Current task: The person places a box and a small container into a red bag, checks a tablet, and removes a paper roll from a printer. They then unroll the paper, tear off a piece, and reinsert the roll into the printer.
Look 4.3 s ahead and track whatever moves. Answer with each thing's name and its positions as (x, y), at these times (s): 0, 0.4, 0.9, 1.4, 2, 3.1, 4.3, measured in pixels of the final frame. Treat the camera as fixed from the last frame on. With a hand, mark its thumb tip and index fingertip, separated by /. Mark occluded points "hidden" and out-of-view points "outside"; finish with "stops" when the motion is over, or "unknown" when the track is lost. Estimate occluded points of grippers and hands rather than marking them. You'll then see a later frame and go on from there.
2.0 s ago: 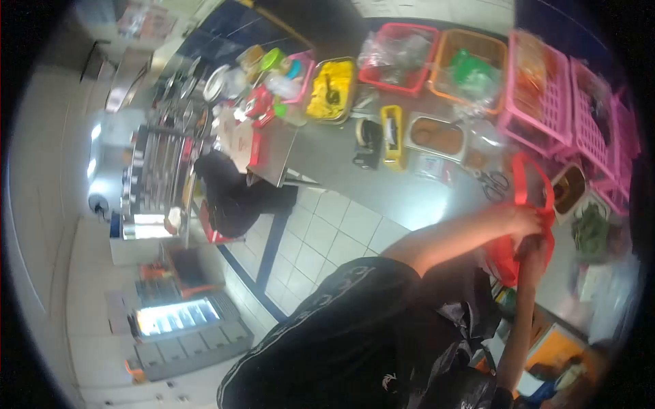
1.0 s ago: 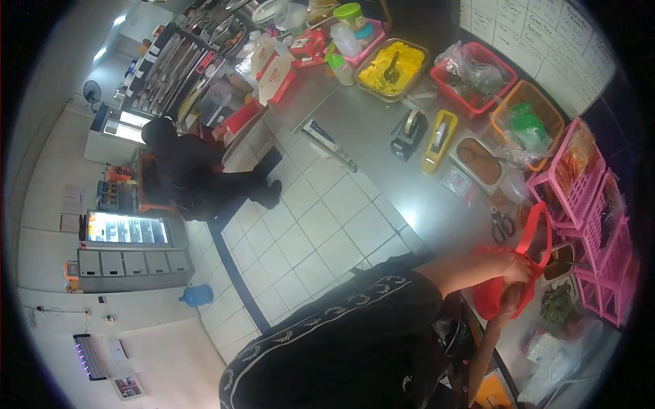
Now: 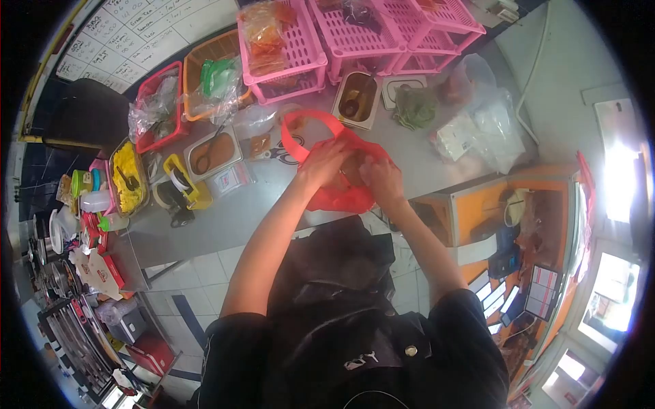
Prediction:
right hand: (369, 170)/(369, 161) (372, 168)/(367, 154) (351, 178)/(350, 172) (368, 174)/(366, 167) (367, 175)/(368, 163) (374, 176)/(374, 167) (369, 179)/(369, 165)

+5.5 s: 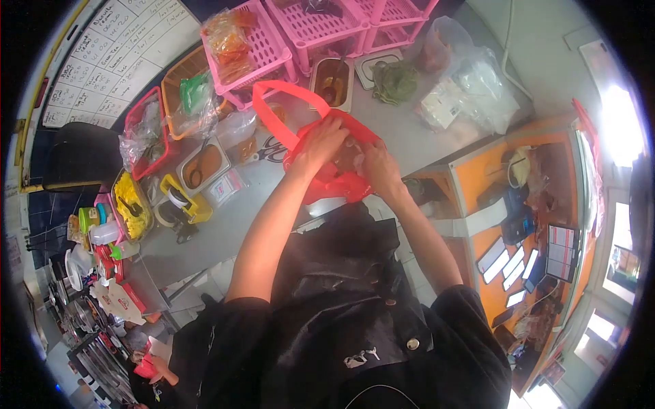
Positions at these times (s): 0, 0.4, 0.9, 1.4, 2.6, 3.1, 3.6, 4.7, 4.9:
left hand: (340, 144)/(345, 135) (342, 149)/(345, 140) (342, 143)/(344, 132) (346, 142)/(344, 136) (348, 141)/(353, 138) (347, 141)/(350, 136) (338, 137)/(341, 132) (238, 252)/(235, 253) (236, 249)/(234, 249)
right hand: (364, 164)/(365, 149) (366, 157)/(366, 148) (365, 160)/(364, 148) (363, 158)/(362, 146) (364, 154)/(366, 145) (365, 153)/(366, 144) (360, 155)/(362, 146) (356, 140)/(358, 135) (360, 137)/(360, 135)

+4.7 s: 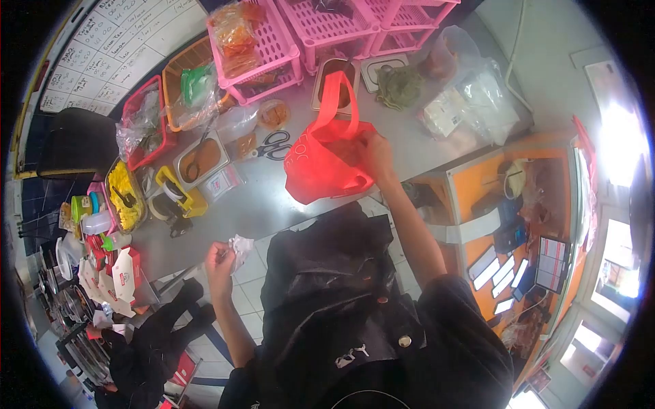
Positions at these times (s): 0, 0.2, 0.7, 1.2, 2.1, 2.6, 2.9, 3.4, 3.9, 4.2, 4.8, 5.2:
red tote bag: (327, 162) (328, 160) (329, 159) (335, 152) (335, 152) (336, 173) (332, 172) (314, 168) stops
red box with white label: hidden hidden hidden hidden hidden (319, 175) (309, 173) (305, 170) hidden hidden hidden hidden
crumpled white paper: (239, 251) (239, 246) (241, 242) (258, 221) hidden hidden hidden hidden hidden hidden hidden hidden
left hand: (233, 250)/(231, 251) (231, 246)/(229, 247) (234, 242)/(230, 244) (271, 233)/(272, 219) (351, 212)/(334, 173) (301, 228)/(299, 220) (296, 226)/(289, 220) (259, 223)/(245, 206) (217, 257)/(214, 252) (175, 271)/(172, 266) (153, 255)/(150, 249) (146, 247)/(143, 241)
right hand: (358, 143)/(360, 138) (361, 141)/(362, 138) (371, 131)/(372, 133) (263, 243)/(254, 229) (402, 130)/(419, 107) (391, 135)/(392, 130) (383, 129)/(385, 125) (423, 145)/(423, 124) (170, 147)/(181, 138) (198, 106)/(209, 91) (190, 61)/(193, 59) (193, 48)/(195, 45)

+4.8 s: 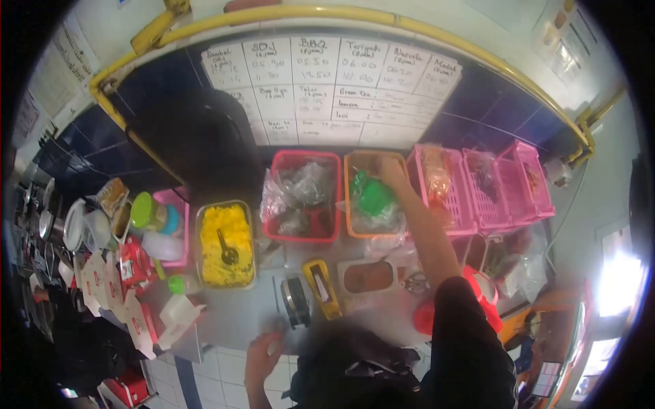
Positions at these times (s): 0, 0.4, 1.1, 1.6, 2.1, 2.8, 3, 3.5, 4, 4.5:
red tote bag: (481, 302) (481, 302) (481, 302) (483, 322) (469, 313) (478, 322) (478, 322) (480, 326) (506, 324) (503, 329)
small clear container of brown sauce: hidden hidden hidden hidden hidden (488, 315) (488, 315) (491, 316) (519, 319) hidden
red box with white label: hidden hidden hidden (470, 313) (460, 310) (469, 318) (467, 318) (471, 320) (503, 326) hidden
left hand: (284, 346)/(279, 338) (280, 337)/(276, 329) (451, 344)/(466, 323) (474, 325)/(471, 320) (473, 322)/(484, 303) (475, 333)/(490, 307) (475, 331)/(490, 306) (478, 338)/(492, 312) (502, 331)/(510, 315) (505, 350)/(521, 306)
right hand: (378, 169)/(378, 167) (390, 161)/(387, 156) (569, 294)/(574, 286) (473, 332)/(478, 332) (471, 291)/(467, 289) (480, 345)/(484, 333) (480, 349)/(486, 337) (490, 333)/(500, 320) (537, 337)/(535, 322) (538, 315)/(539, 309)

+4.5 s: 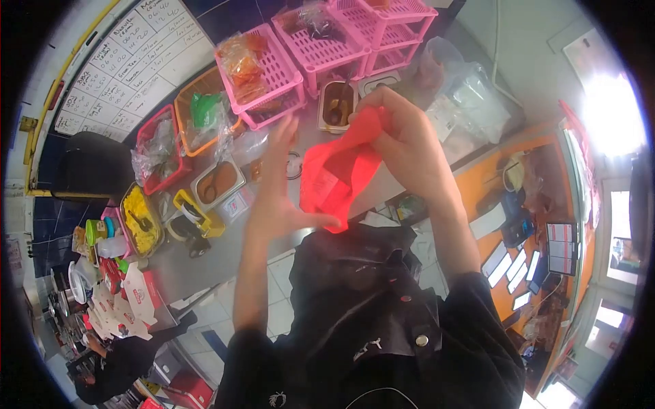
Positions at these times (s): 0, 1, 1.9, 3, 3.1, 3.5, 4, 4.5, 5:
red tote bag: (336, 179) (348, 184) (353, 182) (411, 177) (413, 179) (426, 180) (418, 174) (384, 188) (401, 197)
small clear container of brown sauce: hidden hidden hidden (404, 159) (407, 161) (418, 161) (408, 159) hidden hidden
red box with white label: hidden hidden hidden (396, 188) (400, 189) (411, 187) (402, 182) (394, 191) (389, 197)
left hand: (344, 215)/(301, 129) (329, 194)/(331, 174) (336, 192)/(317, 121) (280, 239)/(302, 119) (284, 253)/(308, 124) (293, 291)/(327, 144) (296, 295)/(330, 142) (344, 184)/(353, 162) (348, 159)/(359, 137)
right hand: (365, 130)/(362, 118) (411, 227)/(408, 154) (399, 194)/(394, 181) (484, 194)/(487, 169) (493, 195)/(492, 173) (503, 216)/(494, 182) (469, 197)/(471, 182) (353, 218)/(357, 217) (364, 215)/(376, 190)

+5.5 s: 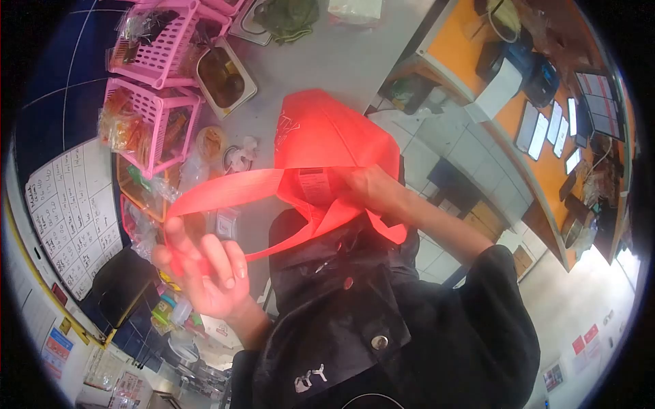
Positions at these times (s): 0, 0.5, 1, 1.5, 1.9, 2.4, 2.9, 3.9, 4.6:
red tote bag: (333, 158) (332, 158) (349, 159) (329, 156) (302, 137) (279, 124) stops
red box with white label: (316, 186) (317, 187) (316, 168) hidden hidden hidden hidden (263, 130) (263, 130)
left hand: (179, 263)/(164, 254) (181, 276)/(169, 267) (199, 289)/(162, 239) (291, 190)/(280, 157) (287, 168)/(293, 138) (251, 211)/(256, 190) (319, 189)/(325, 180) (359, 204)/(354, 198) (364, 214)/(361, 208)
right hand: (347, 191)/(335, 172) (348, 193)/(337, 179) (345, 167)/(345, 154) (354, 161)/(359, 133) (315, 146)/(320, 120) (463, 155)/(454, 158) (567, 135)/(579, 123) (589, 119)/(608, 113) (574, 106)/(590, 98)

